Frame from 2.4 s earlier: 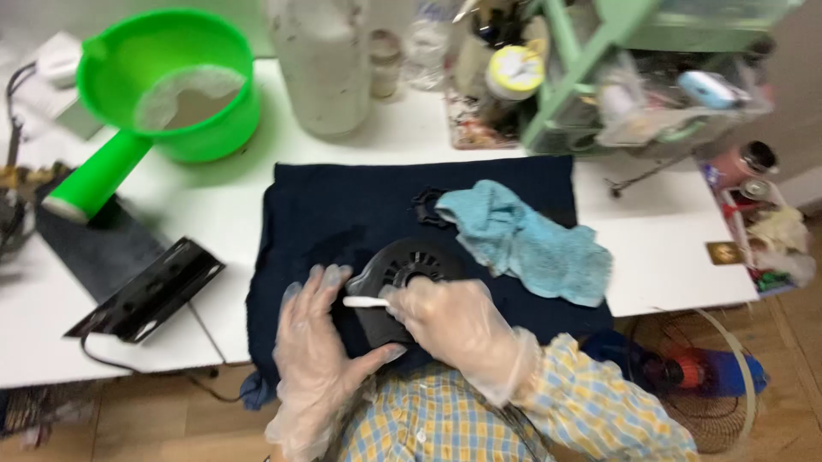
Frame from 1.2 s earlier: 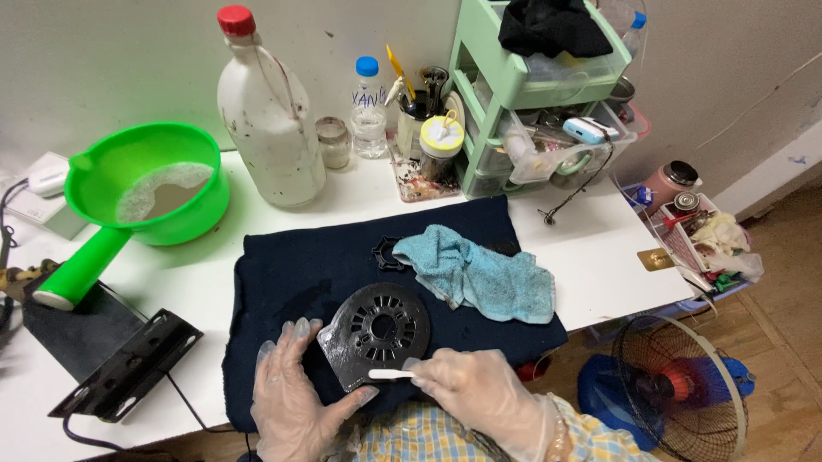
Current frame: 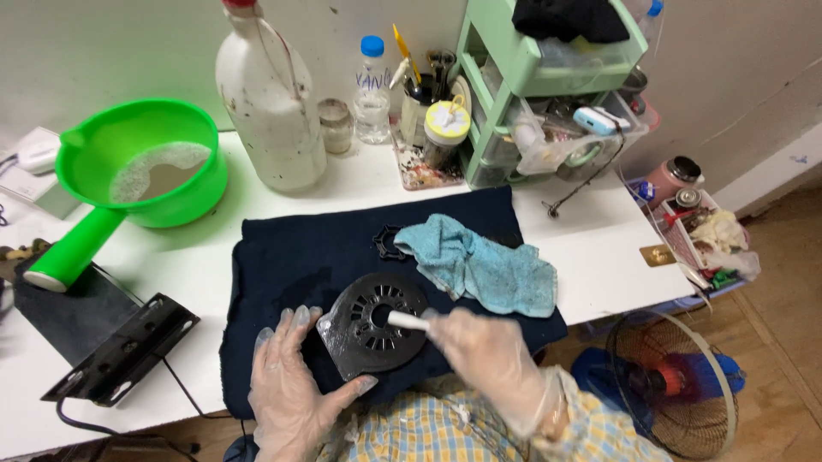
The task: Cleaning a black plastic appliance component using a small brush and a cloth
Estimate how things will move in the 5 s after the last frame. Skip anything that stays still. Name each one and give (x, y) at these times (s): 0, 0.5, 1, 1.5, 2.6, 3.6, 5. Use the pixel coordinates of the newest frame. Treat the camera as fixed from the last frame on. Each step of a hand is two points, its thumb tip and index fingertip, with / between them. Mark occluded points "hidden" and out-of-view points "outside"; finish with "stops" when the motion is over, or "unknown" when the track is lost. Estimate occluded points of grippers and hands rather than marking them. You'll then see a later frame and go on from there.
white toothbrush: (419, 323) (417, 314) (409, 309) (419, 316) (430, 334) (420, 339) (440, 300)
right hand: (433, 331)/(429, 318) (432, 323)/(428, 314) (422, 316)/(416, 304) (433, 327)/(429, 314) (448, 341)/(448, 336) (434, 346)/(438, 332) (454, 311)/(453, 301)

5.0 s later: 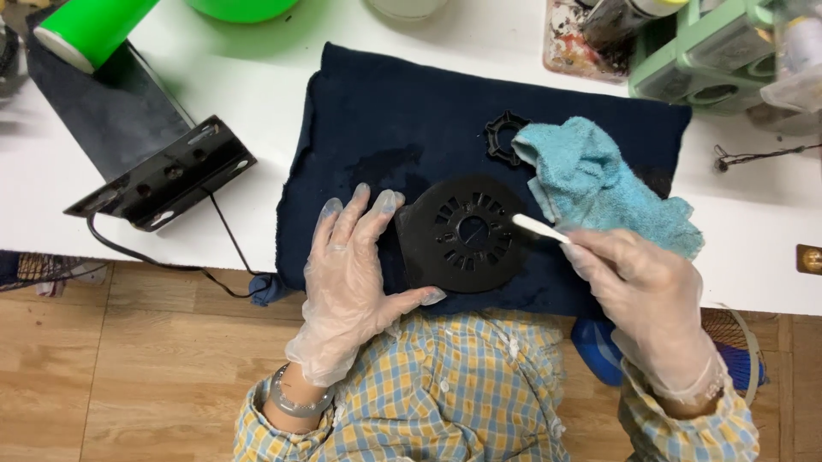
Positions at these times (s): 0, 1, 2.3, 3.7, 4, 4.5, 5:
black round vented plastic cover: (465, 235) (465, 235) (395, 183) (390, 203) (435, 223) (422, 212) (422, 210)
white toothbrush: (552, 234) (536, 229) (651, 221) (658, 226) stops
left hand: (445, 291)/(389, 203) (439, 297)/(396, 201) (426, 263)/(313, 168) (399, 263)/(301, 236) (425, 279)/(369, 210) (427, 272)/(362, 180) (427, 271)/(362, 180)
right hand: (565, 252)/(569, 241) (550, 239)/(546, 227) (648, 235)/(621, 223) (656, 238)/(626, 228) (658, 238)/(631, 229) (657, 237)/(628, 229) (655, 235)/(626, 225)

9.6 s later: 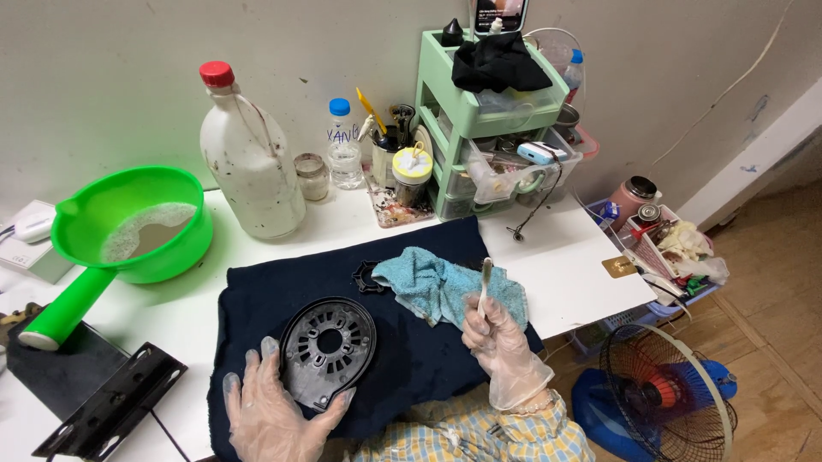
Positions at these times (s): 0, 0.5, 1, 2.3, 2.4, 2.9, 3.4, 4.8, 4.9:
black round vented plastic cover: (326, 350) (327, 350) (327, 350) (380, 361) stops
white toothbrush: (484, 290) (484, 291) (485, 291) (431, 354) (430, 359) (430, 362) (420, 369) (432, 352) (426, 358)
left hand: (347, 396)/(270, 347) (347, 397)/(270, 347) (346, 397)/(270, 345) (388, 418)/(326, 344) (387, 417)/(324, 344) (389, 416)/(327, 344) (388, 413)/(328, 351) stops
right hand: (487, 299)/(472, 304) (486, 299)/(475, 305) (487, 301)/(466, 302) (449, 376)/(440, 351) (449, 381)/(442, 361) (449, 383)/(439, 363) (440, 391)/(429, 370) (453, 374)/(443, 356) (447, 382)/(436, 364)

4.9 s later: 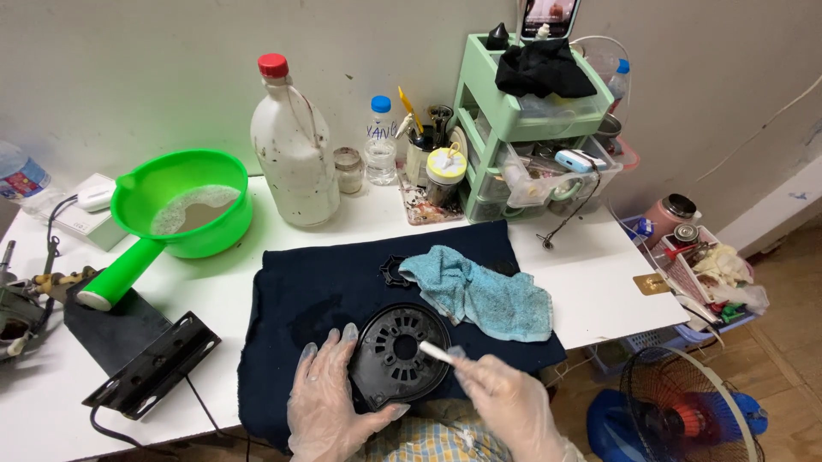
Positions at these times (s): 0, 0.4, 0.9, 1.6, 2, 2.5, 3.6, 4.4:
white toothbrush: (444, 357) (442, 356) (434, 359) (435, 351) (431, 353) (427, 353) (428, 352) (422, 360)
right hand: (463, 382)/(454, 363) (463, 378)/(452, 362) (454, 377)/(441, 358) (452, 369)/(442, 355) (448, 370)/(438, 355) (442, 365)/(434, 353) (443, 364)/(435, 350) (441, 372)/(430, 358)

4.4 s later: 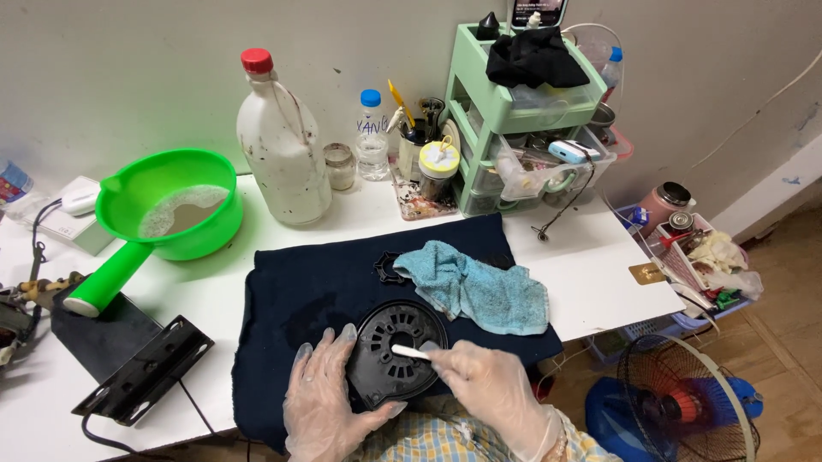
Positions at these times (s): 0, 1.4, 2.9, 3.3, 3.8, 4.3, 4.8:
white toothbrush: (420, 355) (428, 350) (447, 344) (439, 356) (440, 357) (444, 352) (445, 351)
right hand: (439, 367)/(428, 352) (447, 362)/(438, 353) (464, 361)/(457, 346) (457, 369)/(449, 357) (456, 371)/(450, 359) (461, 366)/(455, 354) (464, 365)/(455, 351)

